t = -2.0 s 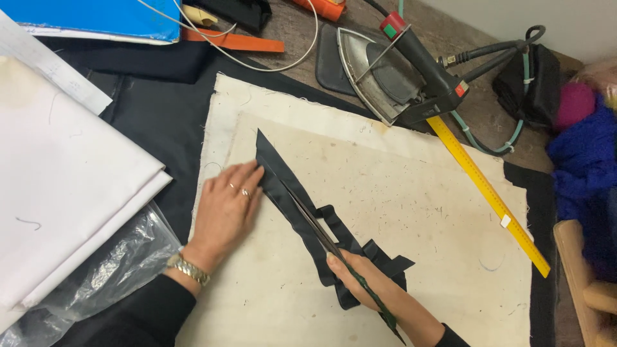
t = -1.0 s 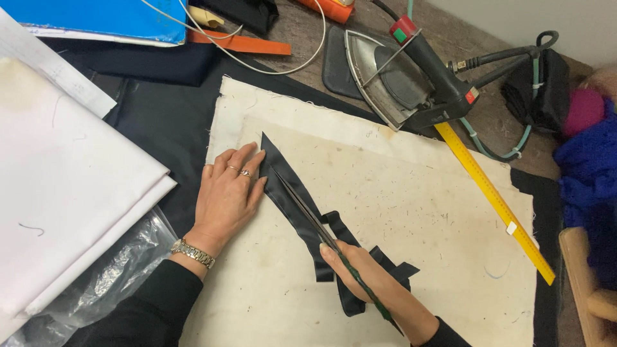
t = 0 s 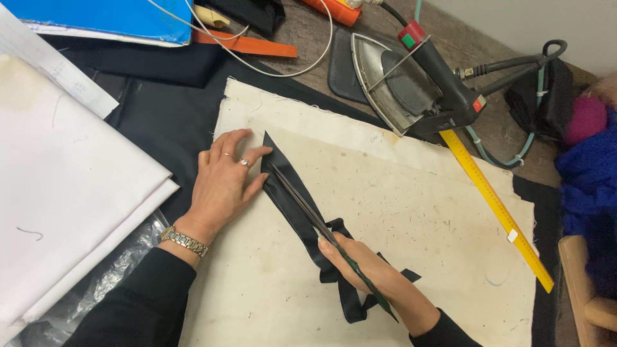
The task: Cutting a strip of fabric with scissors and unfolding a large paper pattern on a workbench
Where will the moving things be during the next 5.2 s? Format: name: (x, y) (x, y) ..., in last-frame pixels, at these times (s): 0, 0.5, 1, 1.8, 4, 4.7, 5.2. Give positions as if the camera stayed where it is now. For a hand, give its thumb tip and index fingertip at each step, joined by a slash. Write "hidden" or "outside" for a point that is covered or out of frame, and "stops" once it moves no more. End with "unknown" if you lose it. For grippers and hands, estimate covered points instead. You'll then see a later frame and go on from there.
green-handled scissors: (328, 234) (323, 230) (325, 232) (457, 242) (454, 234) stops
black fabric strip: (310, 231) (305, 228) (307, 226) (336, 236) outside hidden hidden
large white pattern sheet: (66, 188) (66, 188) (66, 188) (66, 188) (12, 185) (259, 187) (322, 229)
left hand: (266, 174)/(267, 151) (268, 176)/(265, 146) (268, 176)/(265, 144) (337, 271)/(363, 228) (10, 276)/(30, 253) (191, 285)/(294, 237) (362, 311)/(361, 274)
right hand: (319, 241)/(336, 260) (312, 233)/(323, 254) (311, 236)/(325, 253) (444, 260)/(459, 243) unknown

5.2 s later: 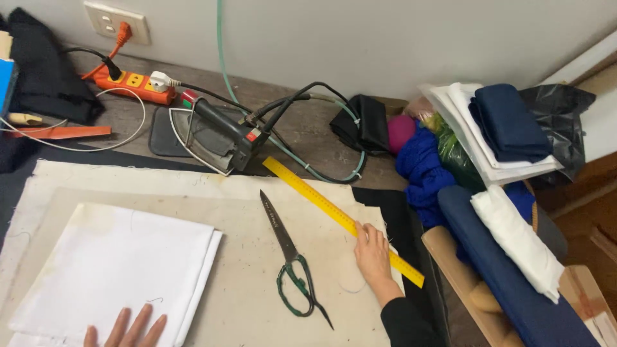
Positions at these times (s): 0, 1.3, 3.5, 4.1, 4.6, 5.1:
green-handled scissors: (290, 254) (290, 254) (344, 262) (362, 264) (378, 272) (378, 272)
large white pattern sheet: (121, 278) (121, 285) (121, 285) (120, 290) (123, 296) (193, 246)
yellow ruler: (343, 221) (415, 255) (410, 255) stops
left hand: outside/(165, 315) (202, 342)/(206, 311) outside (60, 293)/(38, 291) (84, 201)/(87, 203) outside
right hand: (358, 243)/(358, 221) (413, 271)/(408, 261) (344, 278)/(359, 269) (362, 269)/(368, 261) (234, 294)/(234, 248) (262, 230)/(264, 222)

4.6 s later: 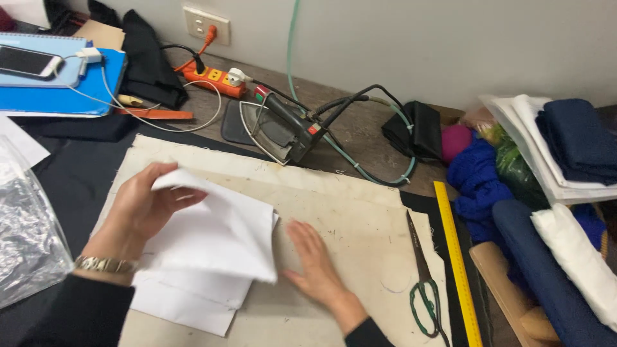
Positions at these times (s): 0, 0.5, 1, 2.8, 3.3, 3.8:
large white pattern sheet: (204, 246) (252, 221) (291, 262) (263, 231) (263, 257) (272, 250)
left hand: (175, 167)/(176, 169) (60, 176)/(102, 175) (222, 310)/(209, 292) unknown
right hand: (282, 271)/(287, 228) (314, 215)/(314, 209) (362, 270)/(352, 266) (455, 275)/(460, 262) (411, 300)/(398, 323) (398, 217)/(400, 217)

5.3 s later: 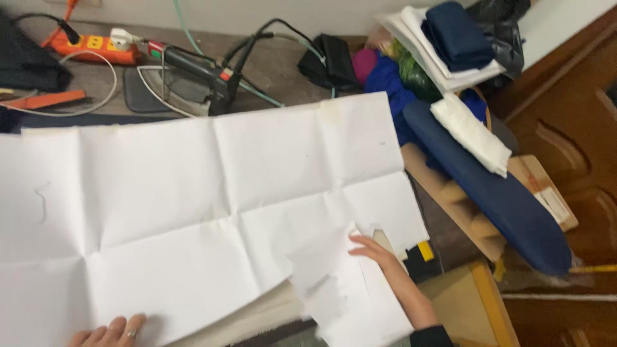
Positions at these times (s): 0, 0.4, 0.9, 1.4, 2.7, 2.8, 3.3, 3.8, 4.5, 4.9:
large white pattern sheet: (212, 217) (213, 218) (216, 214) (227, 218) (225, 218) (224, 217) (221, 220) (203, 224) (233, 211) (261, 193)
left hand: (150, 345)/(137, 315) outside/(151, 297) (156, 328)/(146, 301) (155, 321)/(142, 302) (158, 319)/(141, 302) (157, 319)/(142, 303) (160, 317)/(140, 306) (159, 322)/(143, 306) (166, 335)/(162, 317) (199, 271)/(197, 261)
right hand: (360, 254)/(348, 251) (393, 284)/(369, 274) (378, 272)/(381, 260) (385, 283)/(397, 303) (375, 285)/(394, 303) (375, 285)/(394, 301) (376, 282)/(379, 272) (379, 240)/(371, 245) (384, 210)/(393, 203) (394, 197)/(402, 194)

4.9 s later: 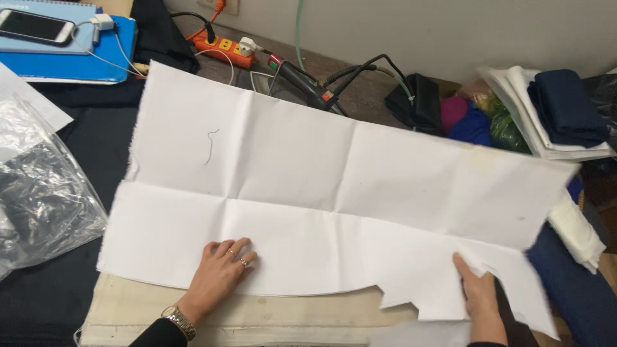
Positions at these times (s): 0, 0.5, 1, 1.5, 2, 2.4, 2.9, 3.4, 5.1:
large white pattern sheet: (323, 212) (322, 211) (359, 203) (361, 201) (363, 201) (362, 200) (360, 196) (360, 200) (322, 163)
left hand: (251, 268)/(252, 259) (251, 300)/(258, 265) (285, 277)/(294, 255) (283, 276)/(290, 260) (277, 274)/(275, 247) (272, 266)/(272, 249) (261, 261)/(275, 220) (292, 234)/(312, 224) (306, 218)/(255, 203)
right hand: (456, 257)/(463, 255) (458, 269)/(465, 271) (498, 255)/(503, 269) (337, 239)/(347, 216) (324, 242)/(334, 216) (324, 242)/(333, 216) (325, 240)/(333, 213) (323, 241)/(334, 213) (413, 271)/(391, 246)

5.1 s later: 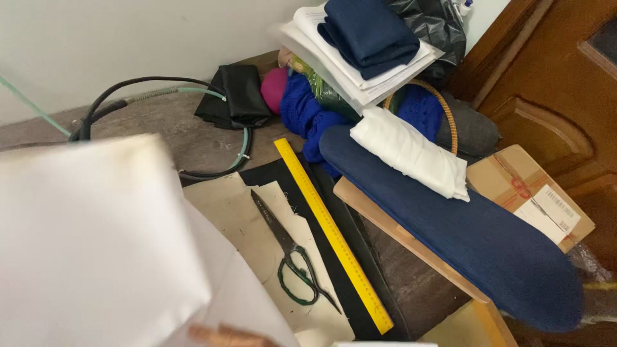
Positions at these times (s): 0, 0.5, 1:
large white pattern sheet: (106, 255) (120, 284) (204, 255)
right hand: outside/(187, 338) (320, 313)/(324, 283) unknown

